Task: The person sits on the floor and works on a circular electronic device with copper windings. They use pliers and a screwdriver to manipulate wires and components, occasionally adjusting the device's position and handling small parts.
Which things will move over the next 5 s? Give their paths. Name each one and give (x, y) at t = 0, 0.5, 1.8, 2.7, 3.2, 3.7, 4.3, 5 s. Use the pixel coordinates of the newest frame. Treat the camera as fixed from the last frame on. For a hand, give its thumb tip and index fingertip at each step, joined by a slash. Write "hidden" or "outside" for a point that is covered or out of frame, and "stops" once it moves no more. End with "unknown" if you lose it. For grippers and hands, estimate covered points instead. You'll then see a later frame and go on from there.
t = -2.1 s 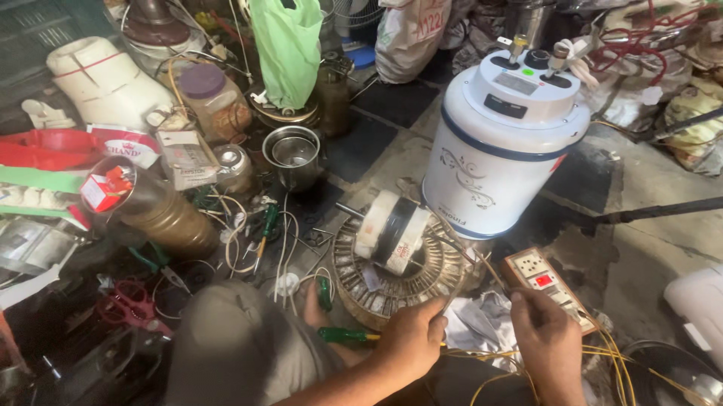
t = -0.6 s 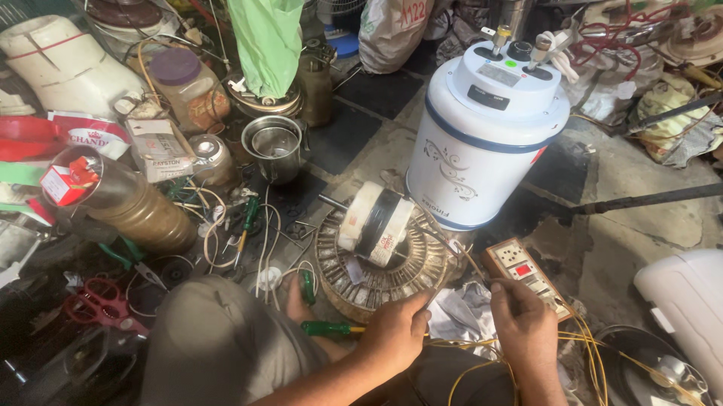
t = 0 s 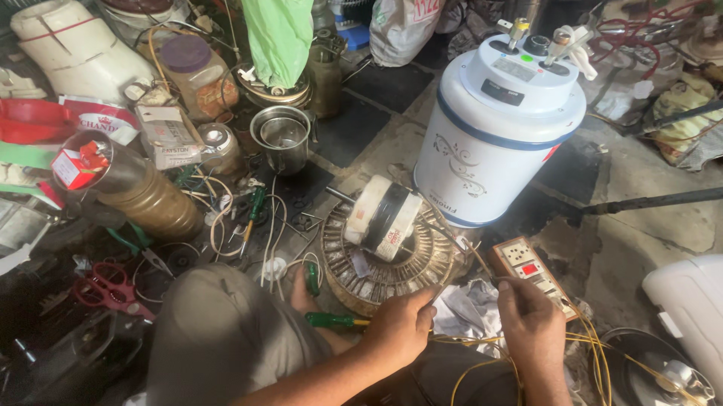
test probe with yellow lead: (444, 279) (443, 279) (423, 277) (333, 237) (324, 211) (329, 212) (333, 210) (337, 207)
test probe with yellow lead: (482, 263) (483, 262) (528, 250) (415, 285) (417, 281) (416, 280) (415, 283) (458, 267)
left hand: (435, 310)/(439, 288) (435, 308)/(438, 287) (415, 312)/(415, 284) (321, 261)/(324, 242) (314, 230)/(316, 215) (317, 231)/(320, 216) (321, 231)/(324, 217) (324, 229)/(326, 216)
right hand: (505, 288)/(507, 282) (505, 289)/(506, 283) (534, 295)/(528, 281) (417, 323)/(424, 299) (418, 322)/(425, 297) (416, 323)/(424, 297) (415, 324)/(424, 299) (446, 310)/(461, 290)

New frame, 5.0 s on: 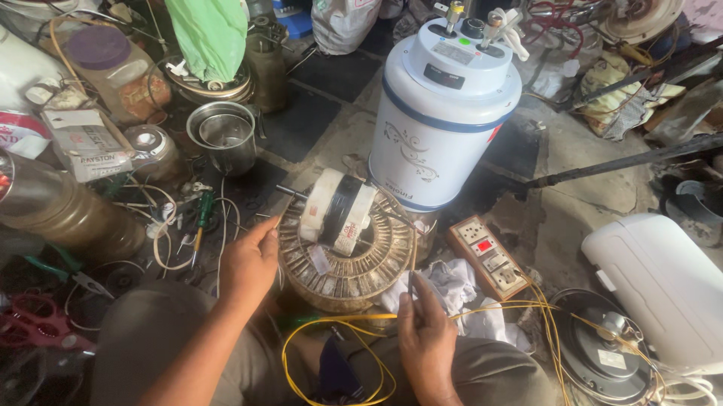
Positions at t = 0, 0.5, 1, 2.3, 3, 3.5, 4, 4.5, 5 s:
test probe with yellow lead: (287, 208) (287, 208) (288, 209) (289, 210) (283, 210) (308, 271) (244, 235) (208, 217) hidden
test probe with yellow lead: (413, 255) (408, 254) (424, 248) (416, 255) (411, 257) (314, 271) (249, 235) (213, 216) hidden
left hand: (275, 232)/(276, 217) (275, 232)/(276, 218) (276, 232)/(276, 218) (278, 232)/(279, 218) (272, 229)/(272, 218) (317, 298)/(319, 299) (246, 264)/(252, 265) (209, 236)/(214, 238) (270, 217)/(264, 206)
right hand: (405, 298)/(418, 277) (402, 295)/(414, 277) (411, 290)/(424, 270) (403, 302)/(416, 281) (401, 301)/(413, 280) (322, 333)/(329, 315) (504, 286)/(515, 274) (518, 268)/(530, 263) (465, 229)/(479, 213)

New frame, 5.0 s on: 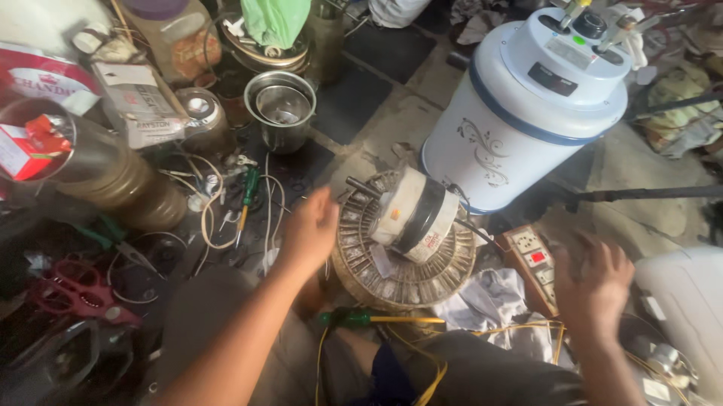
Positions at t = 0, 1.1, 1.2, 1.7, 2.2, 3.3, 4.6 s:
white electric motor with black band: (416, 214) (406, 202) stops
left hand: (338, 210)/(328, 195) (365, 172)/(368, 179) (364, 172)/(371, 176) (368, 170)/(365, 183) (363, 169)/(362, 180) (303, 173)/(297, 168) (311, 133)/(310, 130)
right hand: (557, 253)/(576, 238) (401, 172)/(410, 153) (400, 173)/(409, 153) (403, 175)/(412, 156) (401, 173)/(410, 153) (406, 174)/(414, 154) (368, 150)/(369, 149)

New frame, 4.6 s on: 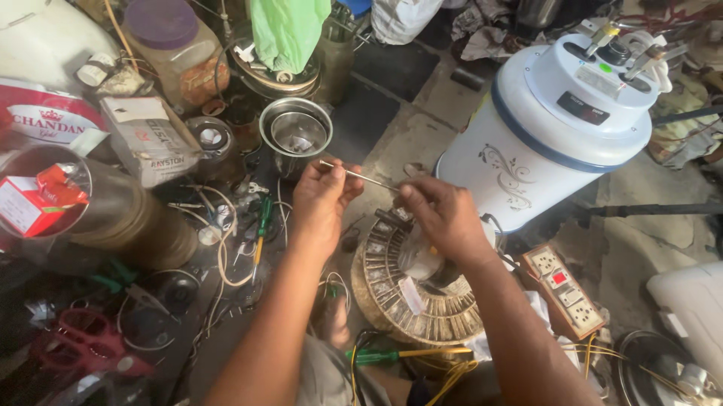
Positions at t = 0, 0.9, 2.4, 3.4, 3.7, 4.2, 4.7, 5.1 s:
long thin metal bolt: (361, 177) (363, 178) (367, 186) (370, 186) (371, 187) (372, 183) (383, 193) (388, 198)
left hand: (339, 169)/(336, 166) (345, 170)/(353, 176) (350, 170)/(358, 180) (359, 176)/(359, 176) (362, 173)/(360, 176) (366, 172)/(352, 163) (382, 184)/(371, 182) (387, 189)/(376, 187)
right hand: (402, 190)/(400, 186) (400, 202)/(404, 193) (418, 185)/(399, 177) (386, 202)/(390, 196) (406, 203)/(407, 201) (497, 199)/(492, 195) (494, 232)/(489, 228) (495, 238)/(489, 240)

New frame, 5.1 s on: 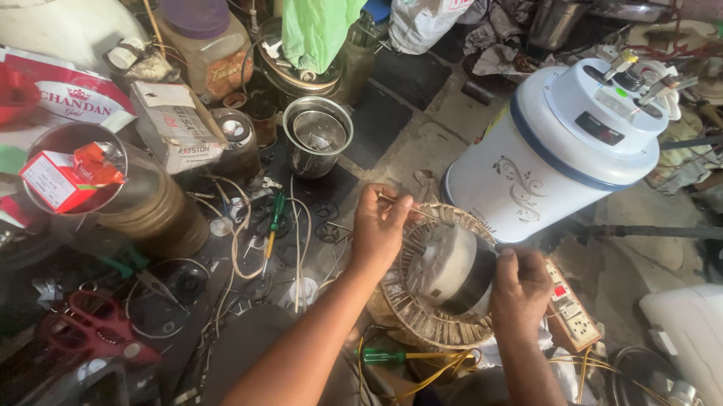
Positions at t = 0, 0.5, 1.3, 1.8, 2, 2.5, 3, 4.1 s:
white electric motor with black band: (458, 271) (458, 272) (467, 283) (476, 287) (487, 288) (473, 288) (467, 286) (483, 291)
long thin metal bolt: (407, 208) (421, 213) hidden hidden hidden hidden hidden (455, 233)
left hand: (407, 199)/(396, 196) (411, 198)/(412, 202) (445, 223)/(427, 234) (452, 221)/(434, 219) (470, 235)/(452, 228) (453, 225)/(437, 228) (435, 212)/(418, 206) (455, 242)/(448, 239)
right hand: (507, 253)/(501, 255) (508, 255)/(502, 254) (545, 259)/(533, 254) (525, 269)/(515, 266) (522, 270)/(515, 268) (528, 273)/(522, 273) (519, 281)/(511, 270) (520, 281)/(521, 272)

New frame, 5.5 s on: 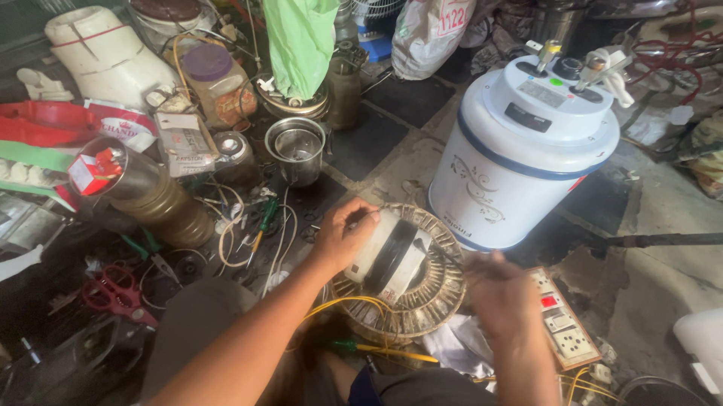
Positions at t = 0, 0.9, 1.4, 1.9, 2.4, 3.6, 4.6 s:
right hand: (497, 255)/(490, 249) (449, 252)/(449, 244) (445, 254)/(447, 248) (453, 259)/(449, 253) (457, 271)/(446, 254) (450, 258)/(454, 226) (435, 260)/(447, 224)

